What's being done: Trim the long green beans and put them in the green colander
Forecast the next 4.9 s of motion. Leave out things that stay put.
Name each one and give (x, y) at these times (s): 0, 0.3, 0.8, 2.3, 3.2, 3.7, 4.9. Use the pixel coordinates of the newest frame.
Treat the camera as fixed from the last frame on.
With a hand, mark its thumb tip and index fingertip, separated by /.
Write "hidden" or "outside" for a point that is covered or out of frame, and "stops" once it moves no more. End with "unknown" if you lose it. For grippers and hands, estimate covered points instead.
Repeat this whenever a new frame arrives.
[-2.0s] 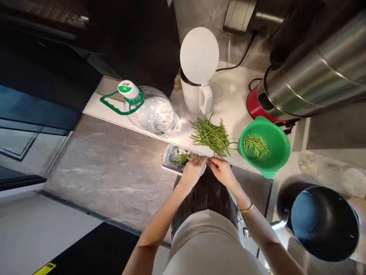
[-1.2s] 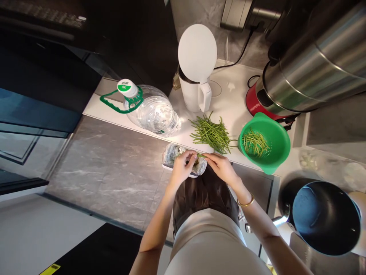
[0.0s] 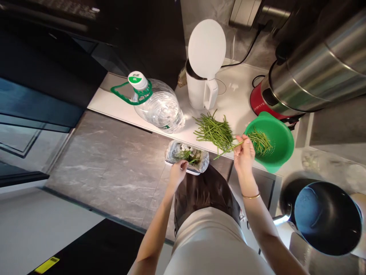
long green bean: (230, 149) (223, 149) (208, 156) (208, 153) (207, 158) (213, 154) (207, 160)
left hand: (188, 163)/(189, 164) (186, 159)/(186, 158) (208, 159)/(210, 158) (193, 156)/(192, 158) (200, 157)/(201, 158) (186, 156)/(187, 152) (204, 161)/(204, 162)
right hand: (247, 139)/(241, 136) (228, 147)/(225, 140) (213, 161)/(208, 154) (216, 157)/(215, 152) (210, 161)/(208, 157) (222, 155)/(224, 154) (211, 163)/(205, 160)

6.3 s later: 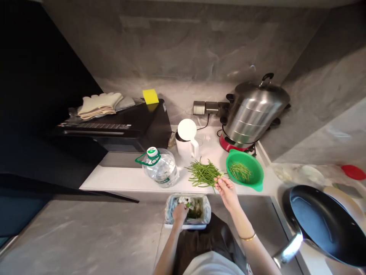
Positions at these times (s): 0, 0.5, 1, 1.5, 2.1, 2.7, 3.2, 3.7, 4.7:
long green bean: (216, 182) (205, 183) (200, 186) (205, 185) (206, 185) (200, 191) (206, 195) (211, 193) (199, 199)
left hand: (187, 208)/(186, 209) (200, 184)/(201, 181) (200, 180)/(201, 180) (199, 197)/(200, 192) (198, 194)/(202, 193) (194, 194)/(196, 195) (170, 193)/(170, 193) (192, 199)/(194, 197) (185, 191)/(187, 190)
right hand: (218, 181)/(219, 177) (210, 185)/(210, 182) (201, 190)/(199, 191) (213, 175)/(211, 176) (207, 182)/(207, 181) (201, 199)/(200, 199) (210, 203)/(205, 201) (211, 193)/(209, 195) (200, 206)/(200, 211)

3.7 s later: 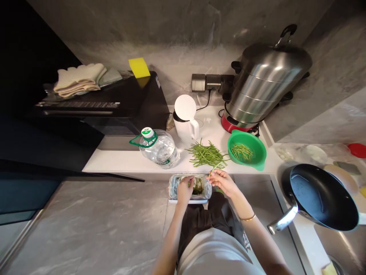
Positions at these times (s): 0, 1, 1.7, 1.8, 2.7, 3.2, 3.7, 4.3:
long green bean: (212, 173) (200, 180) (206, 172) (207, 170) (199, 180) (214, 176) (233, 156) hidden
left hand: (193, 180)/(195, 178) (185, 172)/(187, 171) (190, 188)/(189, 191) (191, 188)/(191, 190) (191, 177)/(194, 175) (179, 183)/(181, 183) (191, 186)/(192, 184) (198, 179)/(200, 178)
right hand: (212, 174)/(210, 175) (201, 186)/(200, 190) (207, 180)/(207, 178) (206, 179)/(206, 178) (203, 187)/(202, 186) (216, 186)/(215, 184) (233, 156)/(231, 151) (204, 152)/(201, 153)

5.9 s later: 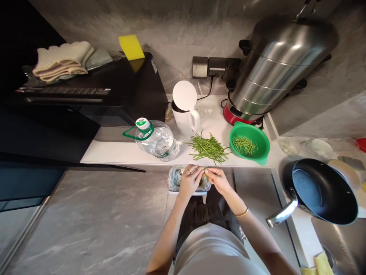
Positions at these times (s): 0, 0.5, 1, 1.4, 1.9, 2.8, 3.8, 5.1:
long green bean: (205, 171) (212, 166) (223, 158) (205, 168) (202, 174) (214, 168) (203, 172) (205, 173)
left hand: (202, 172)/(205, 169) (202, 180)/(205, 178) (184, 181)/(186, 183) (195, 172)/(197, 171) (203, 174)/(203, 175) (186, 178)/(189, 177) (204, 175)/(205, 176) (205, 176)/(206, 176)
right hand: (206, 171)/(203, 174) (219, 156)/(219, 156) (228, 156)/(226, 153) (210, 170)/(211, 168) (207, 176)/(204, 175) (222, 163)/(221, 160) (208, 177)/(203, 176) (211, 177)/(204, 175)

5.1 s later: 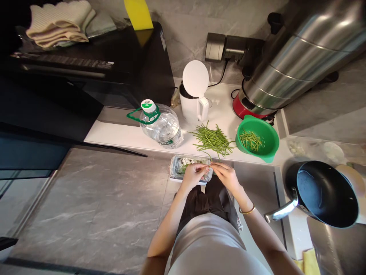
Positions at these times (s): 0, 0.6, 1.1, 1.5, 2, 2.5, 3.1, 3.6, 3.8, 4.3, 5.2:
long green bean: (210, 165) (219, 161) (235, 155) (237, 145) hidden hidden hidden hidden hidden hidden hidden
long green bean: hidden hidden hidden hidden (211, 142) (213, 151) (210, 162) (210, 178) (210, 177) (225, 159) (206, 162)
left hand: (209, 168)/(210, 168) (192, 168)/(194, 169) (188, 172)/(190, 170) (201, 166)/(201, 165) (204, 167)/(207, 165) (205, 148)/(207, 148) (208, 161)/(208, 162) (209, 161)/(211, 160) (210, 163)/(212, 162) (201, 175)/(202, 176) (206, 164)/(207, 164)
right hand: (215, 170)/(209, 167) (227, 161)/(228, 159) (244, 154)/(245, 152) (241, 146)/(242, 142) (211, 142)/(209, 143) (219, 154)/(218, 155) (212, 165)/(208, 164) (211, 163)/(209, 164) (212, 161)/(212, 162) (235, 150)/(235, 150) (210, 165)/(207, 163)

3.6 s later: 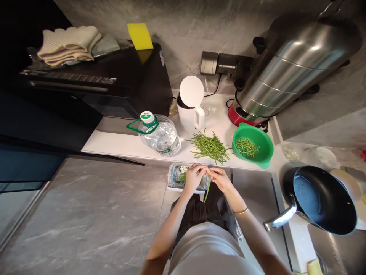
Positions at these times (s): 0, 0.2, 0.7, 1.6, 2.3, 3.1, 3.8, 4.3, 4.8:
long green bean: (208, 186) (207, 184) (222, 166) (203, 170) (213, 167) (205, 171) (206, 171) (236, 154) (243, 142)
left hand: (206, 168)/(207, 168) (207, 171)/(209, 169) (198, 183)/(200, 184) (203, 172)/(205, 172) (192, 173)/(193, 174) (205, 171)/(205, 173) (203, 173)/(205, 175) (187, 178)/(186, 181) (199, 177)/(199, 176)
right hand: (208, 171)/(206, 171) (209, 169)/(209, 169) (232, 157)/(231, 157) (207, 172)/(204, 170) (219, 164)/(218, 162) (208, 174)/(204, 172) (209, 172)/(207, 170) (245, 154)/(243, 155) (243, 142)/(246, 136)

